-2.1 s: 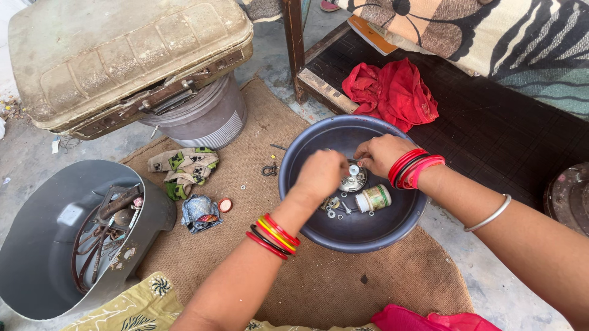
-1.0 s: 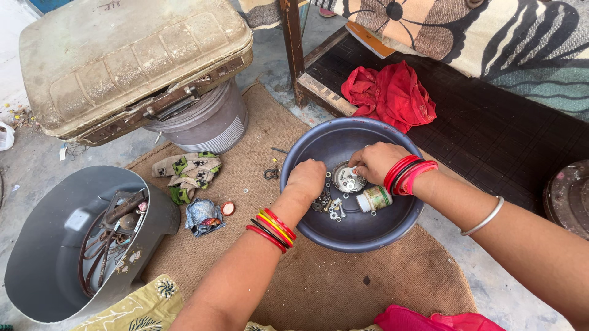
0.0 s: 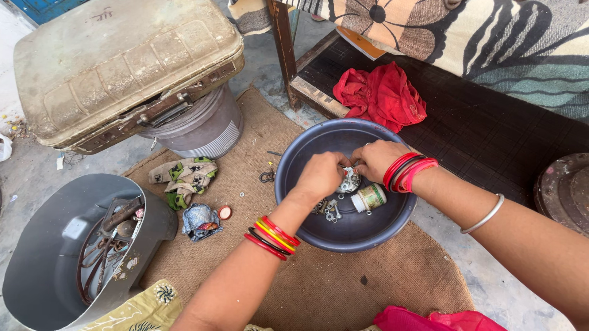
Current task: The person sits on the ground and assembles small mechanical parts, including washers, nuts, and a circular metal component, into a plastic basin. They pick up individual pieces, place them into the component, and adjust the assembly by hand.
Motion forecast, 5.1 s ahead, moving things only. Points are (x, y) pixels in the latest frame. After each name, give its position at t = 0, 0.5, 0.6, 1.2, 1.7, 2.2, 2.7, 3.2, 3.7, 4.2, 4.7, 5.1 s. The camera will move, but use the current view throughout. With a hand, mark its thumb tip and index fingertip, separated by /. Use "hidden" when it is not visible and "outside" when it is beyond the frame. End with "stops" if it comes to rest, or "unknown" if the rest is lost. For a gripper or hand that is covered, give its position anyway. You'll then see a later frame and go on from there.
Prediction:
left hand: (342, 171)/(347, 164) (322, 178)/(323, 171) (320, 176)/(323, 170) (338, 171)/(339, 167) (312, 183)/(315, 178) (319, 175)/(320, 172) (345, 165)/(342, 159) (347, 160)/(350, 154) (349, 152)/(351, 146) (350, 152)/(350, 145) (344, 154)/(345, 150) (327, 157)/(329, 143)
right hand: (360, 170)/(354, 163) (358, 172)/(352, 165) (358, 172)/(352, 165) (358, 172)/(353, 167) (360, 169)/(353, 163) (362, 166)/(356, 160) (362, 164)/(357, 156) (362, 165)/(358, 154) (363, 161)/(357, 147) (366, 155)/(361, 143) (360, 146)/(359, 133) (361, 156)/(360, 129)

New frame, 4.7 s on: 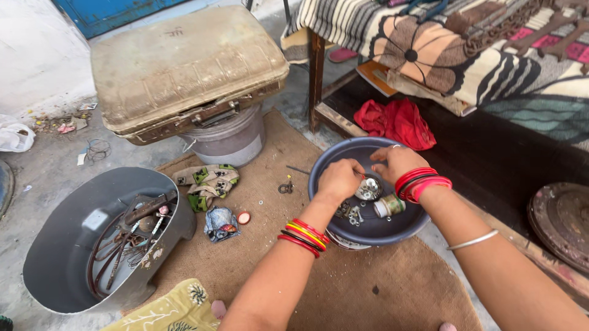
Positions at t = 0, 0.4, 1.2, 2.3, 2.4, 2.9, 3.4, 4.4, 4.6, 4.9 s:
left hand: (360, 175)/(361, 172) (344, 177)/(346, 164) (331, 184)/(336, 180) (328, 205)/(330, 202) (328, 205)/(329, 203) (347, 181)/(349, 179) (331, 199)/(332, 199) (332, 197)/(333, 196) (330, 207)/(332, 203) (322, 192)/(323, 190)
right hand: (375, 169)/(374, 158) (374, 180)/(374, 155) (357, 189)/(356, 167) (352, 191)/(351, 174) (353, 191)/(352, 173) (354, 187)/(354, 172) (353, 188)/(353, 172) (357, 185)/(357, 173) (354, 191)/(356, 187) (355, 190)/(357, 182)

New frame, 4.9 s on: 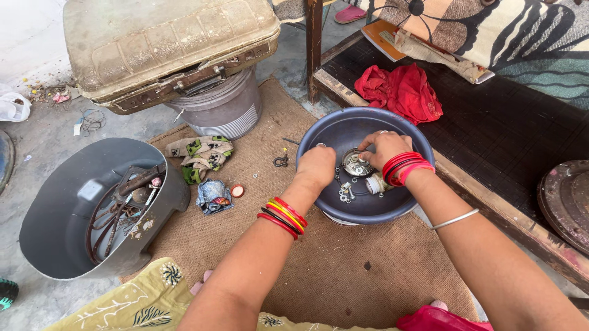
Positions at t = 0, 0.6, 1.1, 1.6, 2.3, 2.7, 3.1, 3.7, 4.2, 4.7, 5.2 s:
left hand: (326, 161)/(327, 159) (336, 174)/(338, 170) (336, 172)/(331, 169) (344, 183)/(339, 175) (340, 174)/(336, 169) (342, 177)/(337, 169) (348, 172)/(337, 160) (344, 199)/(341, 184) (344, 200)/(345, 194) (336, 153)/(341, 142) (336, 157)/(343, 149)
right hand: (361, 158)/(363, 150) (360, 158)/(361, 149) (361, 157)/(363, 150) (360, 159)/(361, 156) (365, 157)/(368, 147) (367, 158)/(369, 150) (368, 159)/(370, 151) (361, 162)/(361, 153) (367, 157)/(367, 149) (374, 155)/(373, 142) (385, 160)/(373, 157)

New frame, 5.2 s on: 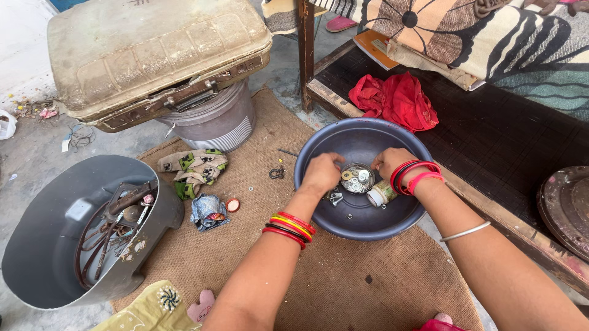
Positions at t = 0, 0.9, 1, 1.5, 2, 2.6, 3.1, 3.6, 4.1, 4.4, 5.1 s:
left hand: (335, 169)/(342, 159) (329, 168)/(328, 166) (337, 164)/(335, 163) (344, 163)/(348, 161) (346, 161)/(347, 157) (350, 160)/(353, 157) (345, 159)/(347, 155) stops
right hand: (387, 170)/(374, 167) (367, 162)/(364, 151) (367, 159)/(363, 151) (361, 166)/(360, 165) (361, 158)/(361, 157) (361, 162)/(365, 161) (361, 168)/(359, 168) (358, 174)/(357, 169) (359, 174)/(356, 172) (357, 164)/(358, 163) (359, 160)/(359, 162)

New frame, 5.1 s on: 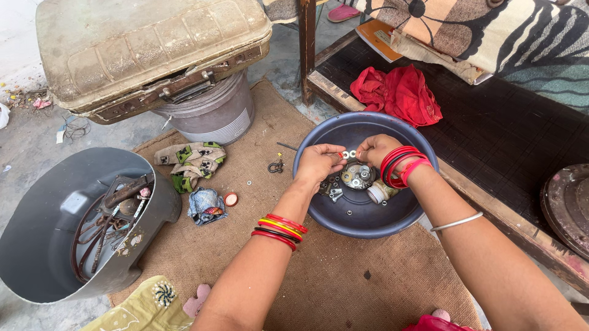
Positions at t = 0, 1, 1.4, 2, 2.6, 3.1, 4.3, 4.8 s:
small silver washer: (345, 154) (346, 153) (343, 152) (341, 152) (342, 155) (343, 156) (347, 151) (353, 140)
left hand: (341, 156)/(345, 150) (343, 153)/(346, 147) (343, 153)/(344, 148) (341, 152)/(341, 147) (342, 154)/(342, 150) (343, 156)/(344, 151) (342, 148)/(346, 147) (349, 138)/(348, 135)
right hand: (358, 157)/(358, 158) (355, 155)/(353, 156) (355, 154)/(351, 155) (355, 171)/(353, 166) (364, 168)/(362, 167) (360, 180)/(357, 172) (351, 148)/(352, 147) (360, 138)/(359, 133)

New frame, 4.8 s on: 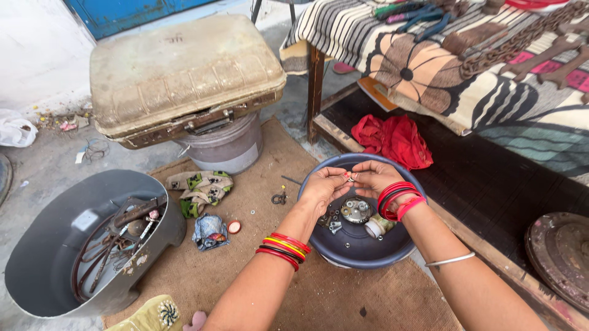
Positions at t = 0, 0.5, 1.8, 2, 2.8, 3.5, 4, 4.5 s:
small silver washer: (349, 177) (369, 163) hidden hidden outside (383, 8) hidden hidden
left hand: (346, 174)/(345, 172) (371, 171)/(374, 154) (384, 11)/outside outside outside outside (361, 98)/(361, 93) (337, 196)/(340, 196)
right hand: (355, 175)/(355, 170) (379, 158)/(375, 156) (408, 48)/(416, 30) (411, 38)/(420, 10) (418, 45)/(424, 28) (413, 58)/(419, 48) (370, 81)/(370, 76) (359, 172)/(355, 166)

